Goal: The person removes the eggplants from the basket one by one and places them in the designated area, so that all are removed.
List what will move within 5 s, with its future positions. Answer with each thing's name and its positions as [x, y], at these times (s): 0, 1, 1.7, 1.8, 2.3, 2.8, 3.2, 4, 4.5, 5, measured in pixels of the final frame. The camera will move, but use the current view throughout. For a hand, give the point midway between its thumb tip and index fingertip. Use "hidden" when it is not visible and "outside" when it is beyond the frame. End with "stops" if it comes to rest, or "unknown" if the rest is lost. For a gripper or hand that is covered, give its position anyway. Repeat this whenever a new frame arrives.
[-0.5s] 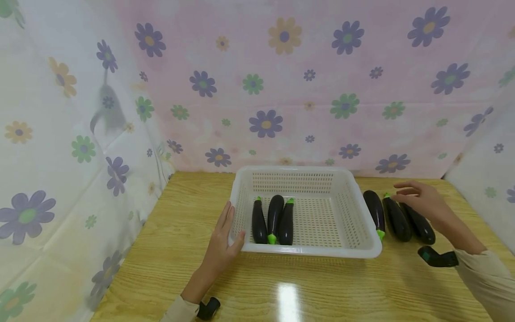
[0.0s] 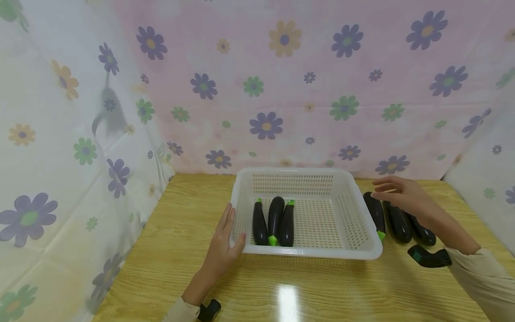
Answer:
dark purple eggplant: [287, 224] [287, 224] [287, 224] [287, 224] [287, 224] [287, 224] [287, 224] [290, 221] [296, 209] [307, 203]
right hand: [379, 188] [340, 197] [321, 202] [318, 202] [310, 205] [300, 210] [293, 216] [291, 212] [297, 196] [309, 187]

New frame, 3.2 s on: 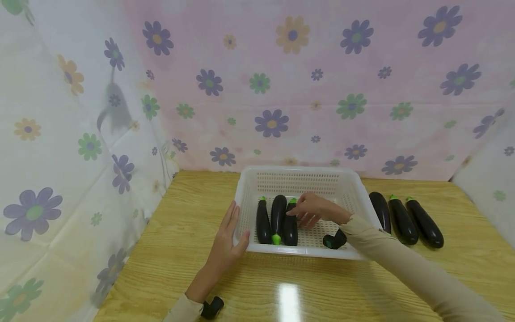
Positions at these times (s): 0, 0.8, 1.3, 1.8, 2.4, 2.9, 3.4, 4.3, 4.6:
dark purple eggplant: [291, 224] [294, 220] [301, 209] [312, 203] [326, 199] [339, 195] [350, 193] [368, 193] [378, 194]
right hand: [298, 215] [295, 211] [302, 195] [315, 186] [328, 182] [340, 177] [352, 174] [372, 174] [380, 174]

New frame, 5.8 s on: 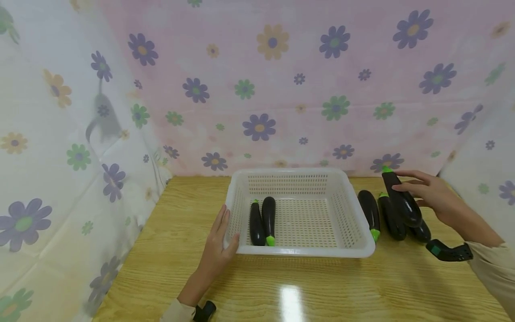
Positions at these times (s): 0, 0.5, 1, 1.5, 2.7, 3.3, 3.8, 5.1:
dark purple eggplant: [402, 198] [412, 201] [421, 204] [430, 210] [432, 221] stops
right hand: [401, 178] [411, 180] [419, 184] [427, 192] [436, 205] [425, 192] [392, 183] [321, 187]

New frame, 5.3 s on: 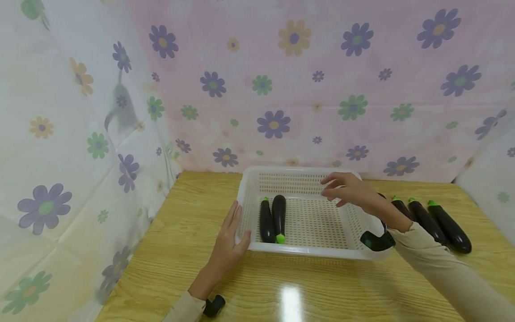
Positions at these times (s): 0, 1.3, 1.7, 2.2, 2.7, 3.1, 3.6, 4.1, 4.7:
dark purple eggplant: [279, 217] [279, 217] [276, 218] [281, 218] [286, 208] [294, 207] [304, 205] [315, 203] [329, 204]
right hand: [327, 188] [285, 202] [277, 205] [279, 203] [285, 194] [293, 190] [302, 188] [312, 185] [328, 185]

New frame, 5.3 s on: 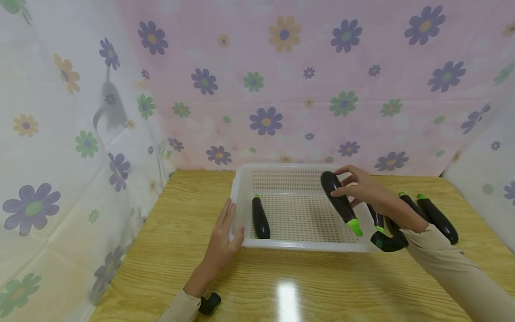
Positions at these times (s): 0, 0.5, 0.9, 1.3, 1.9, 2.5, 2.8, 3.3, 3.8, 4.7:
dark purple eggplant: [340, 201] [353, 202] [363, 203] [374, 205] [384, 206] [396, 206] [406, 207] [428, 209] [443, 209] [457, 214]
right hand: [338, 182] [353, 183] [362, 183] [373, 184] [384, 185] [395, 187] [405, 188] [426, 189] [443, 190] [462, 198]

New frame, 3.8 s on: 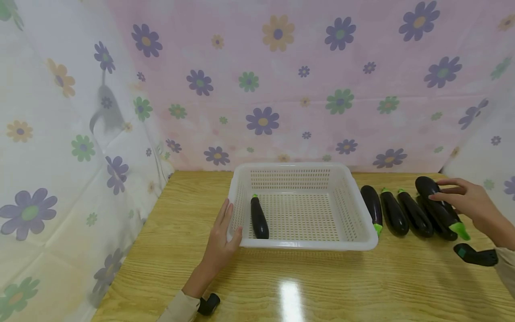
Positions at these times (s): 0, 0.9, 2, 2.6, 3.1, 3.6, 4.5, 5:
dark purple eggplant: [439, 206] [455, 210] [452, 216] stops
right hand: [441, 187] [460, 194] [461, 196] [421, 178] [381, 173] [344, 177] [298, 188] [283, 195]

